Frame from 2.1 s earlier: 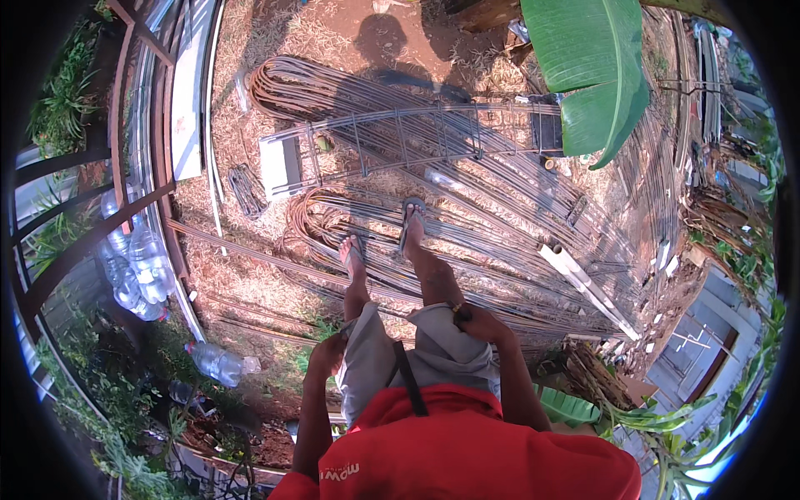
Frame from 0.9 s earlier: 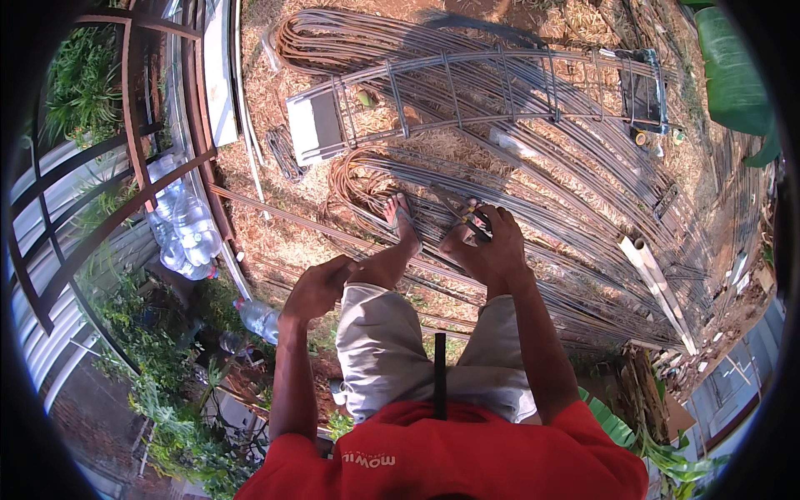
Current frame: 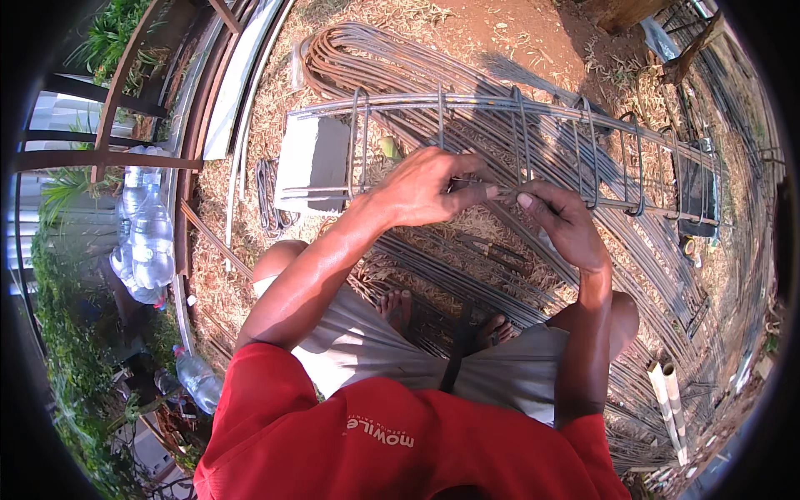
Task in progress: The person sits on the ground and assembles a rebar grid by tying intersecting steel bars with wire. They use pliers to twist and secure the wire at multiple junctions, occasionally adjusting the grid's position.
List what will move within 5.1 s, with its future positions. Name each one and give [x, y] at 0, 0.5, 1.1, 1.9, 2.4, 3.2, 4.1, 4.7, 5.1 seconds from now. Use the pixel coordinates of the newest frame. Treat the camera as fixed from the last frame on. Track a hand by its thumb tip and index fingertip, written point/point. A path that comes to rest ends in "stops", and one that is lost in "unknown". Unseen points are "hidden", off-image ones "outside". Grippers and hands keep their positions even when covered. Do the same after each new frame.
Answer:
rebar cage with stirrups: [506, 150] [517, 149] [511, 147] [520, 149] [525, 148] [508, 149] [512, 148] [515, 151] [519, 150]
thin tie wire: [506, 191] hidden hidden hidden hidden [512, 231] [460, 196] [453, 192] [450, 192]
left hand: [488, 193]/[484, 180] [464, 195]/[429, 177] [458, 204]/[445, 188] [458, 198]/[445, 195] [456, 196]/[440, 194] [456, 203]/[444, 191] [450, 193]/[446, 184] [456, 179]/[454, 176] [459, 189]/[456, 189]
right hand: [523, 205]/[516, 199] [528, 184]/[543, 180] [526, 185]/[537, 180] [532, 195]/[537, 205] [541, 185]/[531, 197] [511, 239]/[503, 234] [457, 203]/[459, 192] [455, 197]/[453, 192] [442, 198]/[445, 187]

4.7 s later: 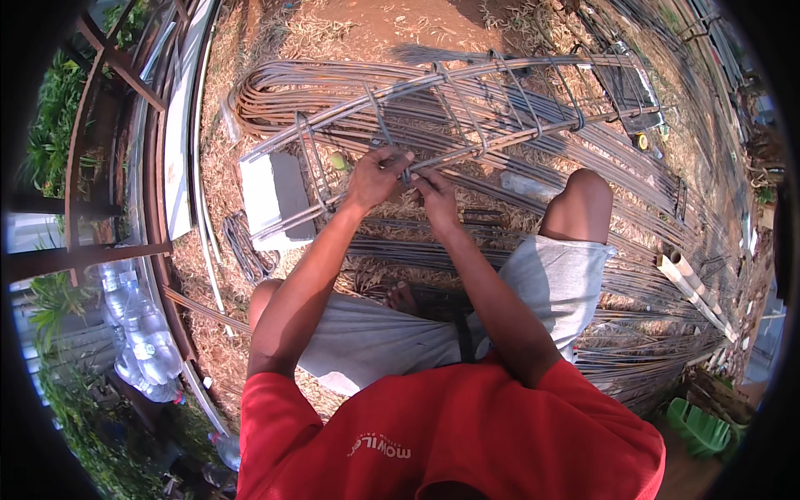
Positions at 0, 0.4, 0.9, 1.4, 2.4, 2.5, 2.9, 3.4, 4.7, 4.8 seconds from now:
rebar cage with stirrups: [450, 117] [454, 114] [453, 116] [449, 114] [447, 118] [446, 116] [446, 116] [445, 117] [435, 120] [433, 119]
left hand: [409, 159]/[405, 159] [414, 164]/[412, 168] [407, 185]/[406, 184] [391, 188]/[394, 162] [392, 173]/[396, 173] [388, 166]/[393, 166] [390, 164]/[394, 162] [402, 180]/[397, 177] [402, 189]/[405, 175] [404, 187]/[406, 174]
right hand: [413, 177]/[410, 174] [402, 181]/[402, 171] [410, 190]/[408, 175] [408, 184]/[408, 177] [404, 180]/[411, 175] [404, 180]/[411, 175] [405, 181]/[412, 178] [407, 183]/[414, 181] [402, 188]/[408, 192] [407, 179]/[415, 182]

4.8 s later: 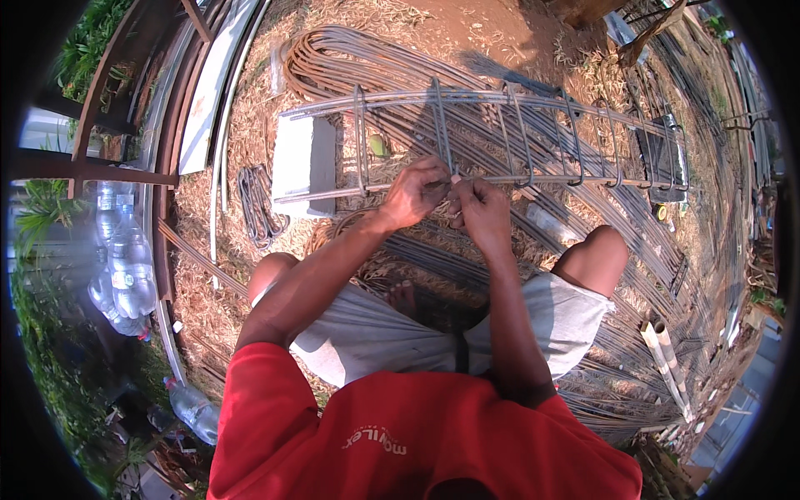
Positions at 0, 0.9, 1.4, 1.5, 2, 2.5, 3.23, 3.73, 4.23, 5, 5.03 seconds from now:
steel tying pliers: [494, 239] [494, 239] [494, 239] [494, 239] [494, 239] [480, 229] [488, 215] [485, 228] [472, 224] [470, 235] [469, 234]
left hand: [445, 193]/[451, 182] [458, 177]/[450, 173] [464, 176]/[442, 180] [462, 174]/[444, 175] [456, 174]/[449, 173] [461, 172]/[445, 180] [469, 170]/[452, 170] [467, 172]/[454, 168] stops
right hand: [453, 187]/[458, 192] [462, 183]/[470, 185] [456, 188]/[452, 196] [458, 204]/[459, 205] [473, 235]/[479, 218] [482, 236]/[479, 226] [486, 236]/[485, 219] [500, 226]/[490, 215] [474, 222]/[485, 213] [472, 234]/[476, 236] [472, 234]/[476, 236]

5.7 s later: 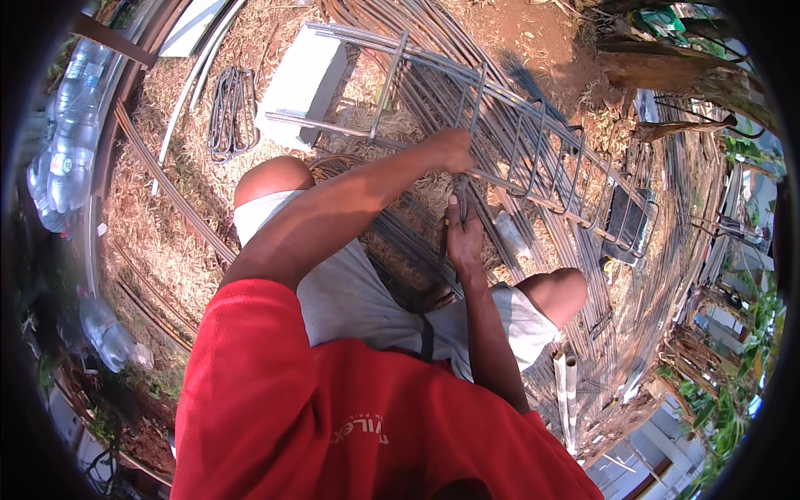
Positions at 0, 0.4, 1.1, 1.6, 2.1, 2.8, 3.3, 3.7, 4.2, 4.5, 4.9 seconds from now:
steel tying pliers: [456, 212] [457, 221] [470, 215] [461, 224] [474, 229] [466, 231] [468, 237] [447, 211] stops
thin tie wire: hidden hidden hidden hidden hidden hidden hidden [502, 176] [470, 164] [388, 202] [379, 164]
left hand: [474, 166]/[455, 158] [476, 164]/[455, 157] [477, 166]/[458, 160] [476, 166]/[455, 159] [475, 163]/[458, 156] [489, 162]/[454, 150] [444, 160]/[445, 155] [517, 171]/[512, 166] [478, 142]/[473, 137] [388, 116]/[357, 108] [385, 132]/[354, 136]
right hand: [452, 199]/[448, 213] [450, 218]/[452, 219] [461, 212]/[464, 219] [444, 225]/[443, 227] [473, 253]/[471, 246] [460, 246]/[454, 259] [466, 254]/[476, 245] [489, 196]/[484, 180] [459, 188]/[455, 174] [390, 205]/[388, 196] [381, 168]/[380, 163]

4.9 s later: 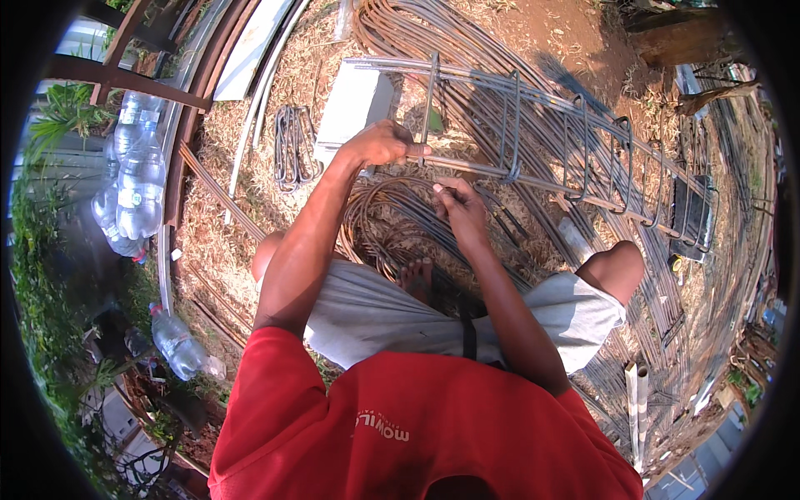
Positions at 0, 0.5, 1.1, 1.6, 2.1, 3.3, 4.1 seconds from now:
thin tie wire: [435, 182] [426, 164] [423, 153] [425, 157] stops
left hand: [434, 152]/[407, 159] [424, 136]/[421, 141] [415, 141]/[413, 141] [419, 151]/[413, 150] [430, 136]/[424, 143] [442, 142]/[430, 154] [434, 150]/[426, 152]
right hand: [437, 187]/[436, 182] [425, 164]/[426, 164] [423, 156]/[426, 166] [423, 154]/[421, 168] [422, 154]/[425, 172] [442, 154]/[431, 162] [424, 159]/[432, 163]

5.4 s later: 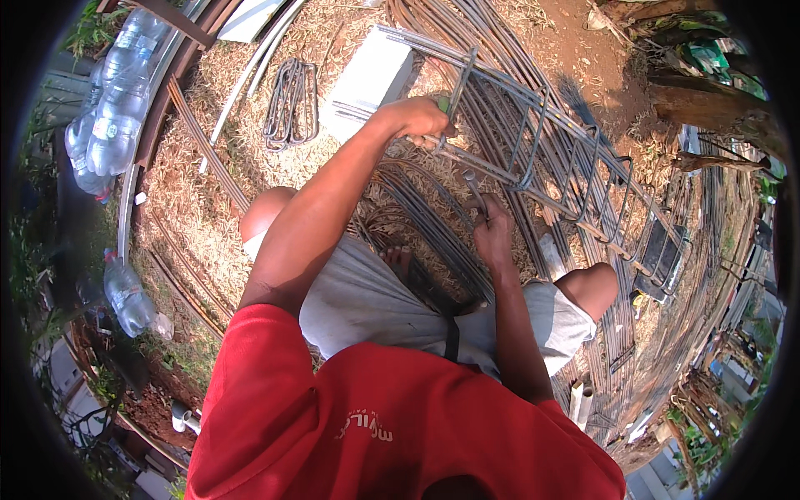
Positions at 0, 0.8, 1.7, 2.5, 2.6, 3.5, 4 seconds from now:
steel tying pliers: [480, 204] [455, 203] [455, 207] [448, 196] [448, 212] [450, 201] [448, 200]
left hand: [445, 136]/[439, 137] [457, 133]/[437, 142] [458, 131]/[434, 145] [456, 138]/[439, 127] [457, 133]/[438, 120] [451, 136]/[442, 142] [461, 134]/[439, 141]
right hand: [481, 217]/[473, 207] [462, 200]/[452, 200] [452, 203]/[450, 208] [429, 197]/[438, 205] [428, 197]/[430, 209] [445, 195]/[452, 206] [445, 192]/[445, 194]

